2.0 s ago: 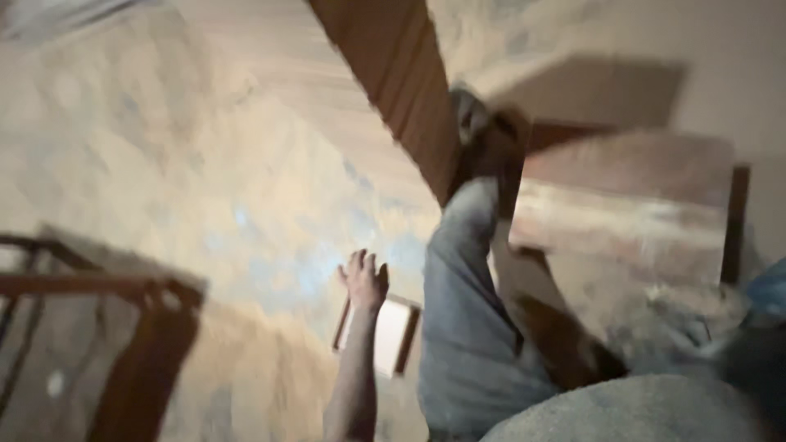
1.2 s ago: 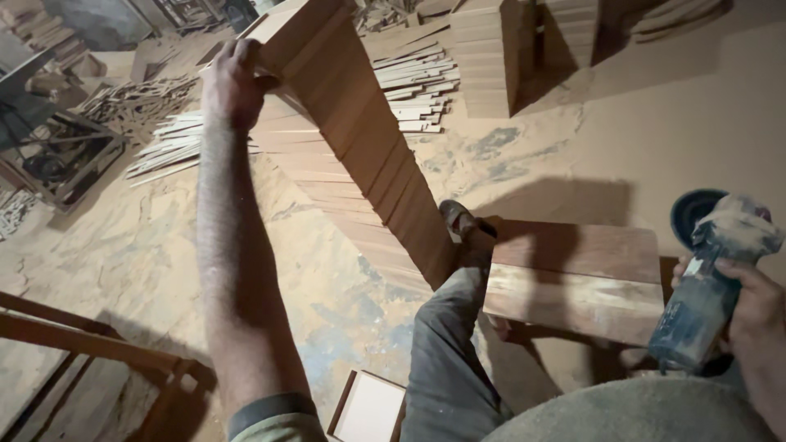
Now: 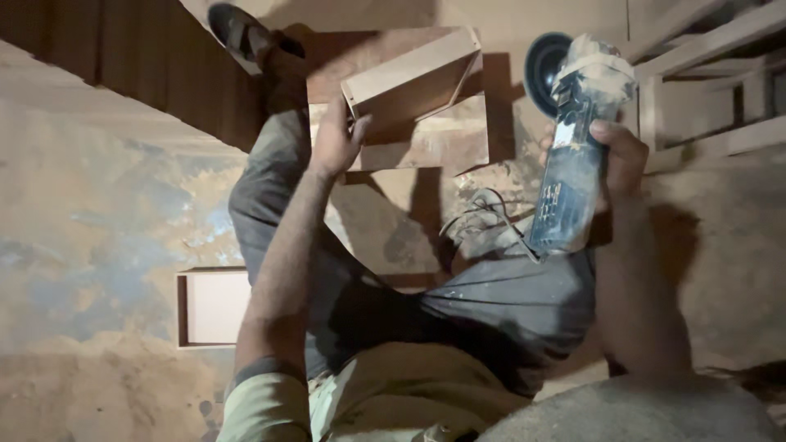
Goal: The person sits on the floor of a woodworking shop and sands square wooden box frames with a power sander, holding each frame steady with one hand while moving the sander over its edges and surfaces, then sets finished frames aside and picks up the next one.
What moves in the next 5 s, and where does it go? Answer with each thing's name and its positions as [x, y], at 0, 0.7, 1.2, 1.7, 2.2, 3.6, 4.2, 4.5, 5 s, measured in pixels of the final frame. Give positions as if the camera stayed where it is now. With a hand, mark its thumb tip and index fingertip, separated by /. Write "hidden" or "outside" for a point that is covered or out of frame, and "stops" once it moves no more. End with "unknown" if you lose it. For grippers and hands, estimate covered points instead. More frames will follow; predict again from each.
blue power sander: [575, 145] [525, 129] [534, 114] [440, 133] [426, 130] [547, 106] [463, 89] [433, 97] [382, 109]
square wooden box frame: [411, 83] [421, 96] [426, 90] [446, 73] [444, 72] [402, 100] [390, 117] [392, 111] [397, 107]
left hand: [366, 120]/[354, 99] [374, 141]/[364, 110] [380, 142]/[368, 111] [384, 133]/[371, 107] [386, 135]/[376, 105] [367, 123]/[356, 126] [359, 145]/[348, 131] stops
right hand: [596, 131]/[561, 115] [534, 115]/[504, 111] [544, 94]/[519, 88] [450, 134]/[429, 121] [434, 131]/[414, 115] [558, 97]/[531, 81] [468, 77]/[453, 84] [432, 86]/[424, 87] [374, 98]/[372, 95]

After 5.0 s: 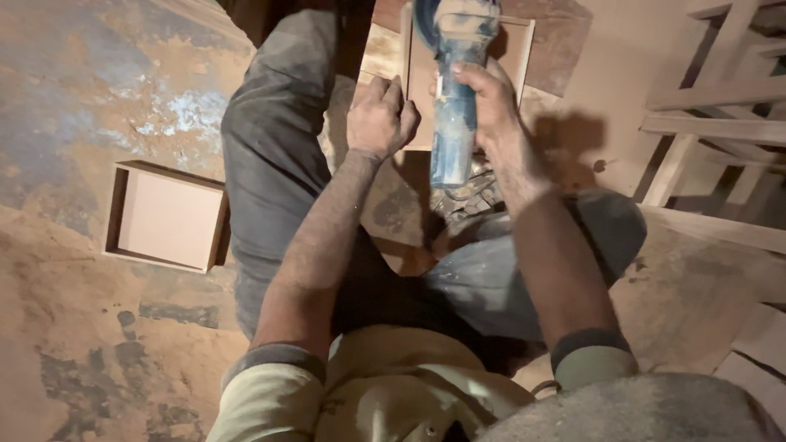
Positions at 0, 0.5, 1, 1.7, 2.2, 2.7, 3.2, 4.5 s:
blue power sander: [457, 80] [531, 89] [551, 112] [462, 94] [475, 97] [533, 122] [533, 114] [517, 243]
square wooden box frame: [469, 81] [459, 80] [439, 72] [453, 98] [450, 98] [449, 99] [447, 94] [434, 86]
left hand: [409, 102]/[400, 78] [409, 104]/[399, 79] [404, 111]/[394, 63] [400, 110]/[391, 70] [403, 112]/[394, 72] [400, 111]/[388, 74] [393, 113]/[383, 72] [387, 107]/[377, 96]
right hand: [457, 66]/[449, 55] [542, 77]/[526, 72] [567, 96]/[549, 92] [471, 79]/[454, 77] [479, 87]/[470, 80] [548, 105]/[535, 99] [550, 95]/[527, 85] [535, 240]/[505, 225]

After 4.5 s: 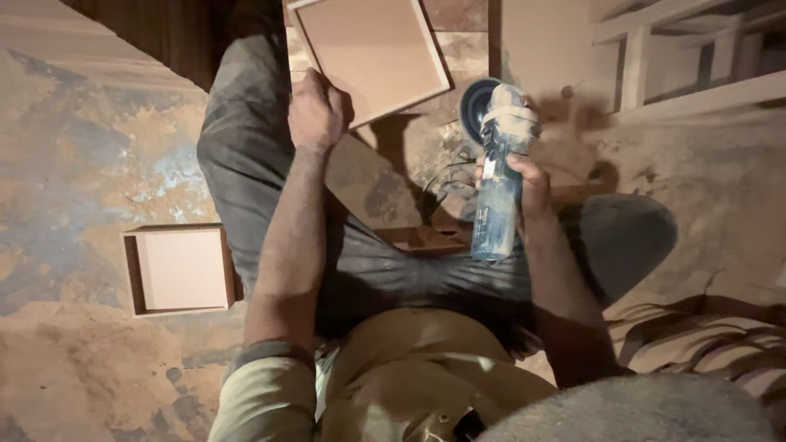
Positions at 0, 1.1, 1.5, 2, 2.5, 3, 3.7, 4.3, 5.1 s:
blue power sander: [500, 169] [417, 180] [477, 156] [538, 134] [593, 67] [576, 58] [518, 53] [469, 71] [528, 67]
square wooden box frame: [368, 52] [386, 67] [386, 74] [369, 38] outside [388, 33] [394, 32] [392, 33] [374, 60]
left hand: [333, 86]/[321, 80] [334, 68]/[313, 61] [333, 69]/[312, 53] [393, 108]/[399, 82] [352, 82]/[329, 51] [339, 86]/[316, 62] [349, 81]/[326, 51] [353, 79]/[329, 50] [397, 122]/[399, 144]
right hand: [514, 158]/[483, 158] [426, 192]/[408, 169] [483, 157]/[465, 145] [564, 123]/[536, 112] [627, 43]/[579, 13] [594, 40]/[552, 32] [515, 41]/[490, 32] [474, 69]/[447, 53] [545, 59]/[511, 51]

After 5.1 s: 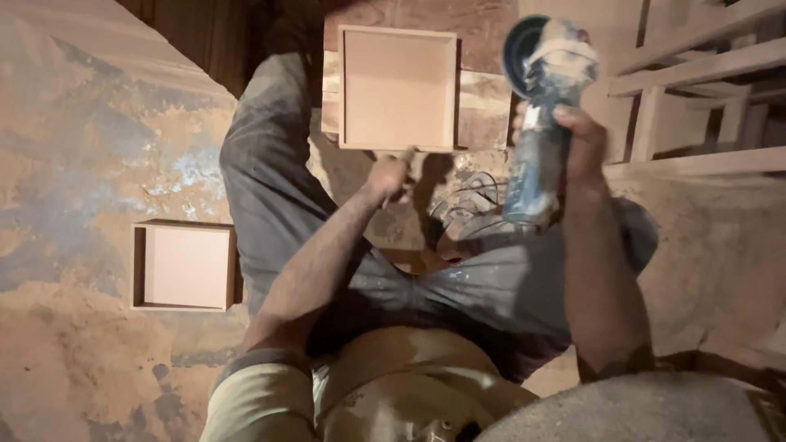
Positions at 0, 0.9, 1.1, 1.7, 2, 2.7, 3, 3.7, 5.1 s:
blue power sander: [544, 118] [476, 86] [445, 88] [415, 96] [458, 89] [493, 81] [500, 103] [511, 218] [438, 207]
square wooden box frame: [398, 90] [424, 95] [420, 95] [423, 95] [423, 95] [420, 96] [418, 98] [412, 97] hidden
left hand: [412, 150]/[411, 170] [387, 141]/[377, 152] [390, 143]/[381, 150] [392, 141]/[382, 150] [390, 143]/[381, 152] [383, 144]/[379, 155] [383, 142]/[377, 154] [383, 134]/[384, 151] unknown
right hand: [561, 114]/[530, 101] [482, 77]/[462, 79] [445, 80]/[431, 73] [409, 90]/[398, 70] [456, 79]/[444, 83] [502, 65]/[479, 71] [505, 91]/[481, 91] [520, 218]/[500, 202] [449, 228]/[433, 197]

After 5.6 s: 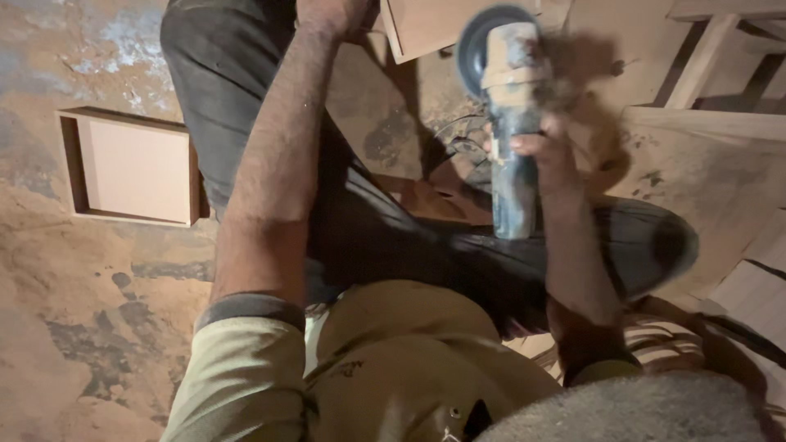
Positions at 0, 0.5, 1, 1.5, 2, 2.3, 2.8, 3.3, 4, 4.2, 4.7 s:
blue power sander: [511, 120] [584, 111] [536, 112] [455, 127] [520, 108] [560, 106] [618, 113] [613, 119] [729, 49] [708, 30] [699, 28]
square wooden box frame: hidden [435, 3] outside outside outside outside outside outside outside outside outside
right hand: [515, 142]/[503, 105] [594, 126]/[573, 93] [540, 132]/[524, 99] [465, 152]/[445, 114] [522, 123]/[508, 90] [567, 120]/[557, 94] [631, 134]/[615, 85] [648, 127]/[614, 91] [772, 56]/[729, 11] [750, 38]/outside [743, 29]/outside

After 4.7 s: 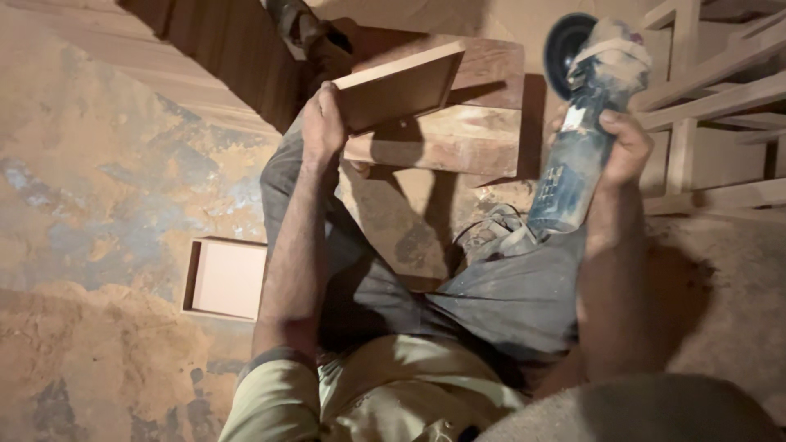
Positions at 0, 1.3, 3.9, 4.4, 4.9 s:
blue power sander: [586, 123] [623, 140] hidden hidden hidden
square wooden box frame: [397, 88] [419, 138] [229, 276] [232, 278] [223, 266]
left hand: [328, 83]/[344, 93] [385, 162]/[370, 155] [247, 314]/[254, 320] [250, 316]/[257, 322] [214, 279]/[189, 291]
right hand: [611, 117]/[576, 103] [664, 93]/[629, 85] unknown

